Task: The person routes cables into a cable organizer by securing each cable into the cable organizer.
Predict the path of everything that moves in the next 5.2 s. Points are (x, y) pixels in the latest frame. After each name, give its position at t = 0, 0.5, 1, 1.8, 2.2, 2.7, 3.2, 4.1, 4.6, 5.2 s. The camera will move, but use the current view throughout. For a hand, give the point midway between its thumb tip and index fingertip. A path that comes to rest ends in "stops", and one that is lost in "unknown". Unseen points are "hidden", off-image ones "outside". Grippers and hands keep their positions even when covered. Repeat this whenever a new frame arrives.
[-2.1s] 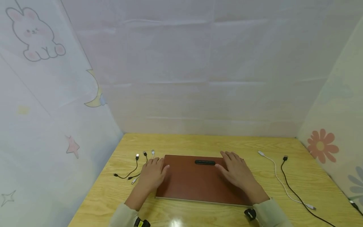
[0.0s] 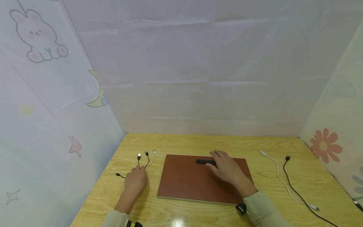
short white USB cable: (149, 165) (150, 167) (152, 169) (152, 171) (148, 172) (145, 169) (142, 167) (157, 169) (172, 170) (180, 174)
left hand: (146, 175) (149, 175) (150, 176) (152, 175) (152, 173) (154, 169) (157, 165) (171, 168) (179, 172) (185, 178)
right hand: (212, 159) (209, 161) (204, 162) (196, 162) (191, 162) (184, 163) (179, 165) (180, 158) (182, 154) (188, 151)

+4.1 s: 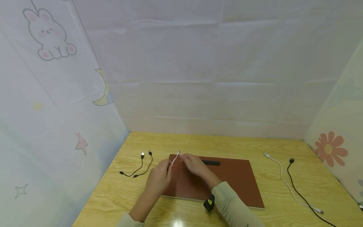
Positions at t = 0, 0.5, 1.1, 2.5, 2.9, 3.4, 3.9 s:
short white USB cable: (172, 163) (182, 164) (187, 167) (200, 170) (202, 170) stops
left hand: (175, 167) (183, 172) (189, 178) (200, 186) (201, 186) (203, 188) (204, 189)
right hand: (184, 158) (186, 154) (192, 151) (204, 153) (205, 153) (207, 155) (207, 156)

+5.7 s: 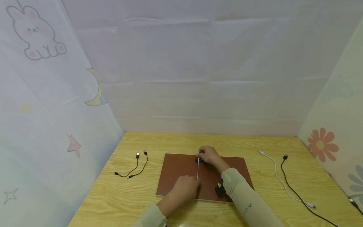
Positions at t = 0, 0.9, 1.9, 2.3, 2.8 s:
left hand: (199, 189) (201, 187) (201, 188) (202, 188) (194, 178)

